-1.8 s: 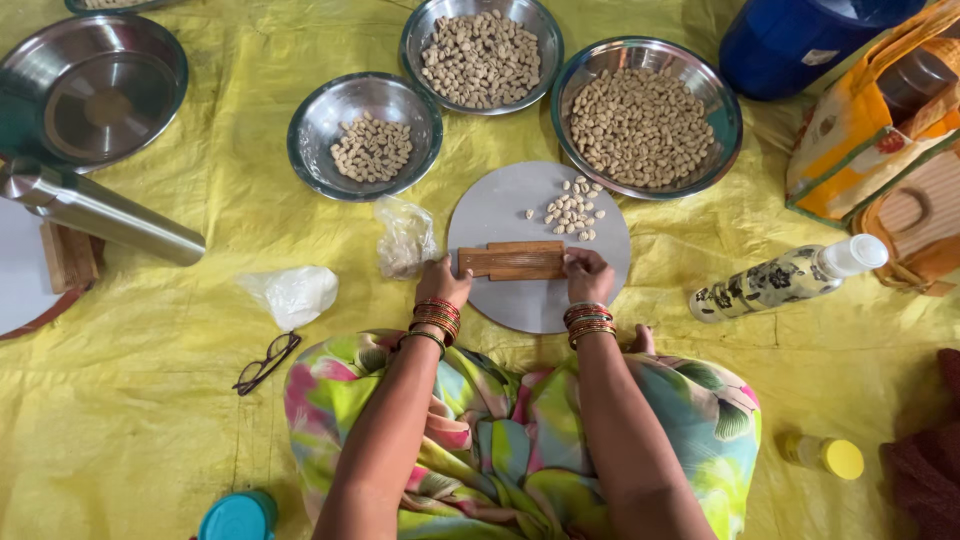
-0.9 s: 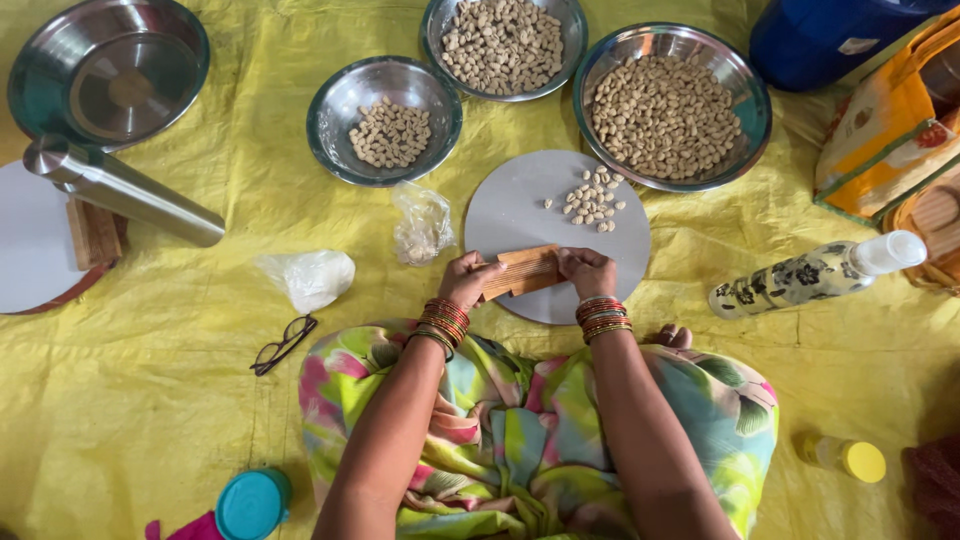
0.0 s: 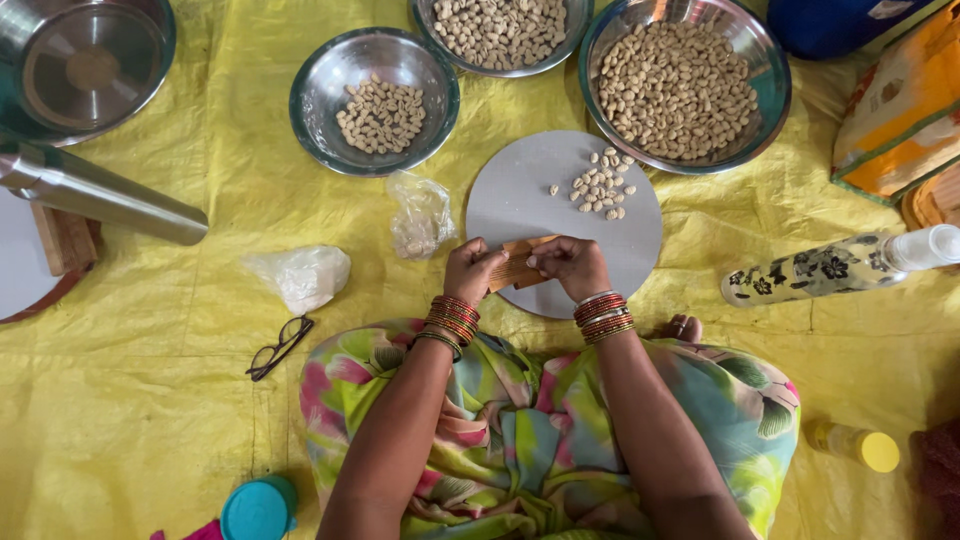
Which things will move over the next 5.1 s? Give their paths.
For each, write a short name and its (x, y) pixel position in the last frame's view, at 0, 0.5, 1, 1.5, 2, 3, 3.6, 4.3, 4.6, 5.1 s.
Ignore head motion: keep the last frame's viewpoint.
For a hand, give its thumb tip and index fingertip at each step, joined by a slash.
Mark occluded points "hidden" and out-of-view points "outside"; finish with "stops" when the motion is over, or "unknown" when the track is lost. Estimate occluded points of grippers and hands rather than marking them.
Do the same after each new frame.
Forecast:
small dough piece: hidden (536, 262) (542, 260) (545, 259) (548, 260) (538, 254) (539, 252) (549, 250) stops
right hand: (541, 262)/(536, 254) (546, 263)/(543, 257) (553, 260)/(550, 255) (556, 259)/(557, 258) (562, 250)/(555, 245) (545, 255)/(540, 249) (542, 252)/(541, 247) (559, 251)/(556, 247) stops

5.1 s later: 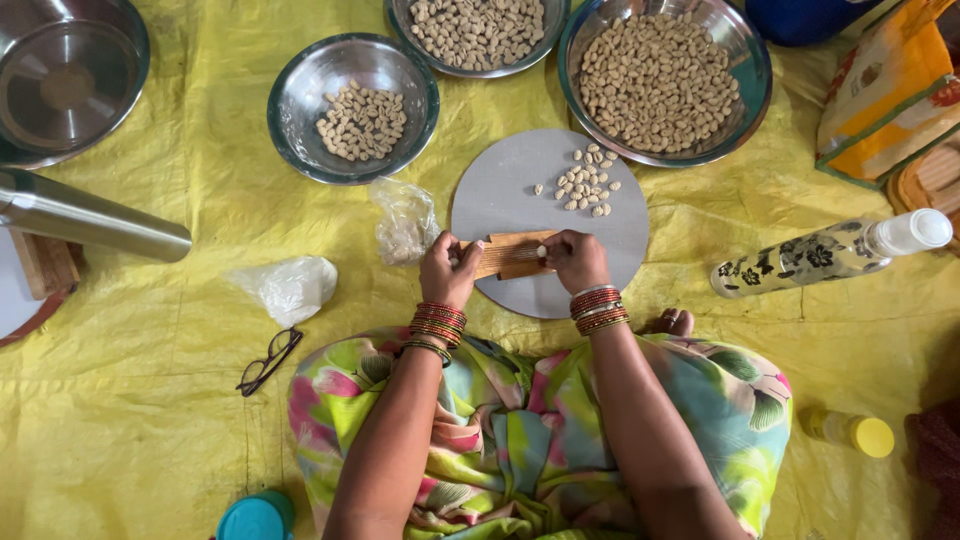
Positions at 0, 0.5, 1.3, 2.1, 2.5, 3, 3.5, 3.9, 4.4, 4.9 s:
small dough piece: (542, 252) (541, 247) (558, 233) (560, 234) (562, 223) (564, 231) (554, 235) (543, 243) (523, 251) (519, 254)
right hand: (552, 254)/(548, 245) (548, 245)/(548, 242) (584, 224)/(568, 226) (565, 236)/(557, 233) (560, 223)/(561, 242) (575, 243)/(561, 224) (558, 240)/(560, 233) (550, 245)/(544, 239) (529, 253)/(524, 245) (522, 256)/(522, 249)

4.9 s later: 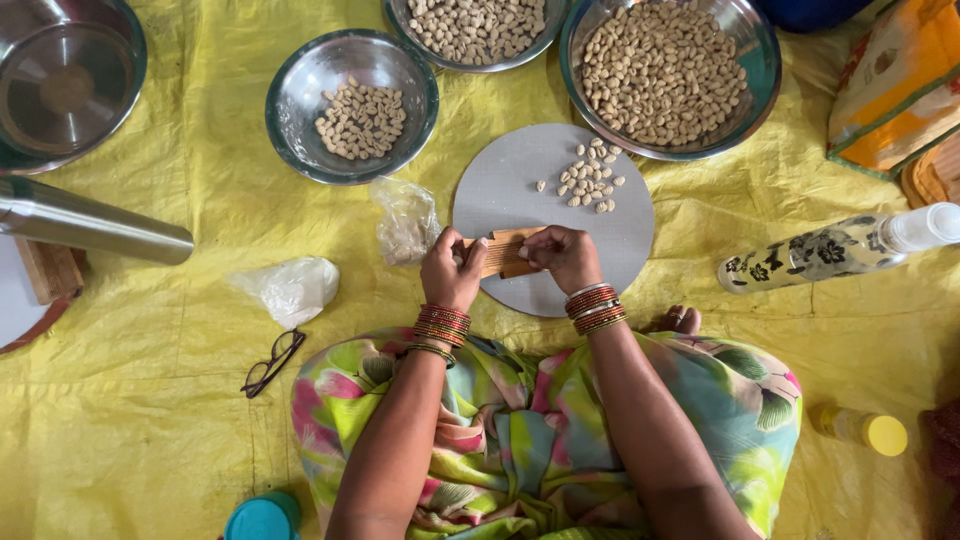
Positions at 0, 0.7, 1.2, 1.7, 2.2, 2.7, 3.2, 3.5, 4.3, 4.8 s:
small dough piece: (523, 251) (529, 247) (536, 245) (540, 247) (547, 248) (608, 203) hidden hidden hidden hidden
lump of pale dough: hidden hidden hidden hidden hidden hidden (484, 261) (489, 264) (504, 276) (498, 264)
left hand: (484, 239)/(464, 255) (477, 239)/(458, 256) (476, 240)/(458, 255) (474, 239)/(456, 255) (467, 241)/(458, 258) (463, 260)/(442, 246) (490, 246)/(488, 221) (502, 241)/(494, 223) (509, 250)/(521, 271) (502, 247)/(502, 262)
right hand: (527, 253)/(526, 246) (538, 247)/(536, 241) (546, 246)/(545, 242) (555, 247)/(548, 244) (547, 247)/(547, 242) (616, 212)/(617, 195) (503, 267)/(491, 244) (503, 269)/(498, 250) (521, 257)/(509, 250) (513, 251)/(508, 245)

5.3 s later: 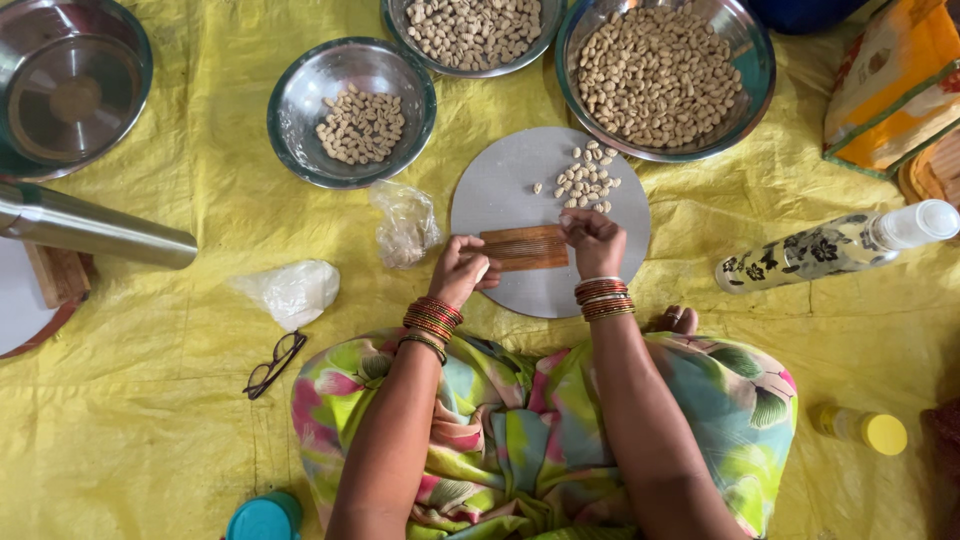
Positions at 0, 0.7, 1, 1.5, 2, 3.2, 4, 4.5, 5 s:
small dough piece: (566, 219) (568, 219) (566, 216) (562, 221) (555, 230) (556, 227) (515, 246) (518, 248) (527, 247)
left hand: (483, 258)/(480, 245) (468, 241)/(462, 248) (457, 254)/(439, 250) (471, 253)/(451, 267) (484, 236)/(470, 263) (481, 236)/(482, 246) (484, 237)/(481, 252) stops
right hand: (572, 220)/(566, 212) (570, 217)/(569, 211) (566, 219)/(557, 223) (561, 219)/(547, 233) (560, 228)/(553, 223) (562, 231)/(559, 228) (522, 249)/(517, 240) (527, 249)/(524, 241) (536, 245)/(534, 242)

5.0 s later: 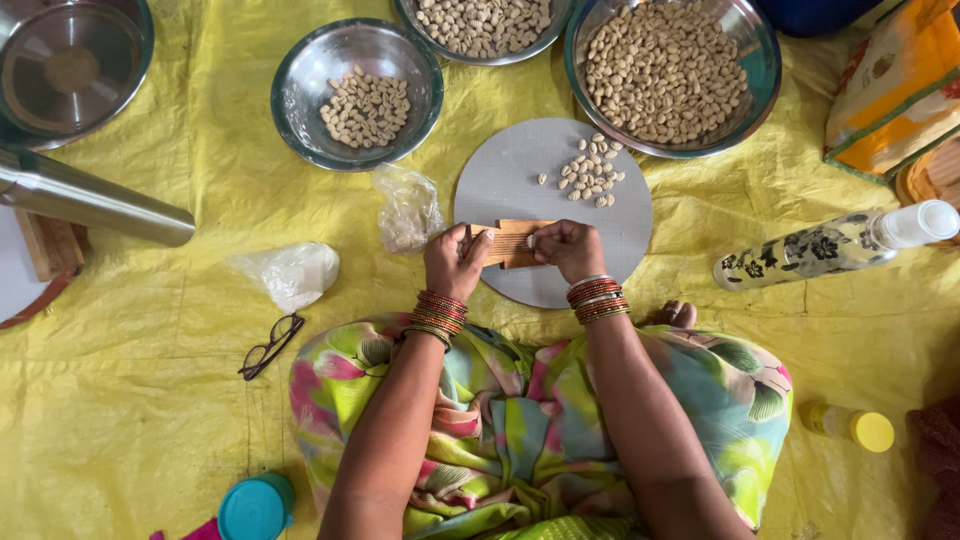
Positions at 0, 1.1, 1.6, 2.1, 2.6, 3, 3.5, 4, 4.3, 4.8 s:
small dough piece: (531, 241) (540, 239) (540, 239) (583, 217) hidden hidden hidden hidden hidden hidden
lump of pale dough: hidden hidden hidden hidden (484, 250) (495, 258) (498, 263) (501, 268) (499, 263) (489, 263)
left hand: (487, 230)/(483, 247) (487, 228)/(481, 248) (482, 226)/(469, 251) (468, 245)/(442, 239) (486, 242)/(487, 220) (498, 234)/(500, 218) (508, 245)/(521, 255) (504, 242)/(515, 266) (501, 235)/(510, 261) (496, 239)/(497, 254)
right hand: (540, 240)/(538, 237) (560, 243)/(554, 239) (542, 238)/(546, 235) (592, 213)/(584, 213) (553, 213)/(529, 208) (507, 263)/(495, 240) (517, 259)/(508, 251) (514, 257)/(505, 246) (518, 248)/(508, 240) (535, 230)/(527, 224)

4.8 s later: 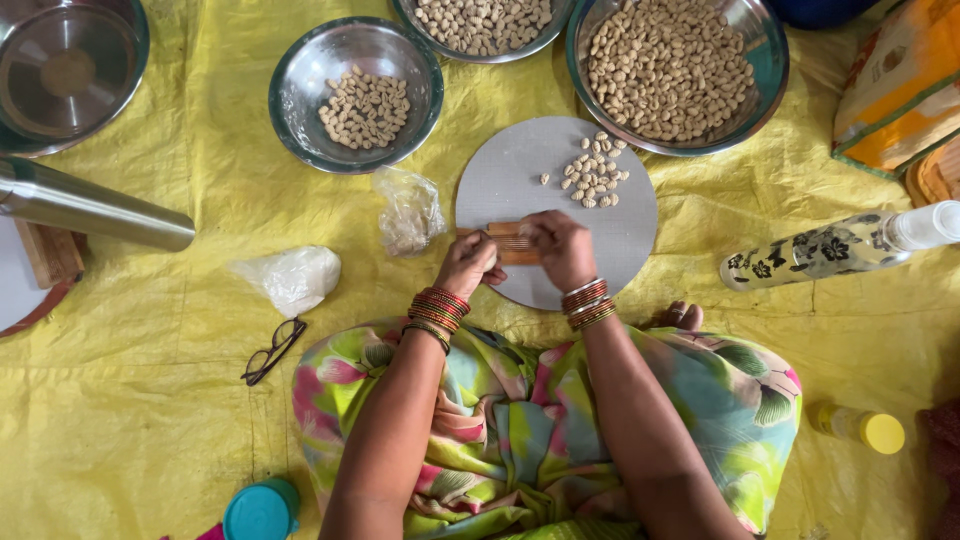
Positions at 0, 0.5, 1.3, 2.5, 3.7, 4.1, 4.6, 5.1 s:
small dough piece: hidden (562, 213) (564, 211) (557, 212) (557, 221) (559, 219) (522, 235) (525, 236)
left hand: (495, 239)/(497, 253) (491, 251)/(490, 227) (474, 228)/(476, 248) (465, 245)/(442, 232) (483, 230)/(472, 246) stops
right hand: (535, 229)/(527, 223) (568, 213)/(564, 208) (573, 212)/(564, 202) (573, 218)/(558, 196) (561, 213)/(560, 214) (560, 219)/(559, 216) (527, 238)/(525, 232) (530, 237)/(530, 231)

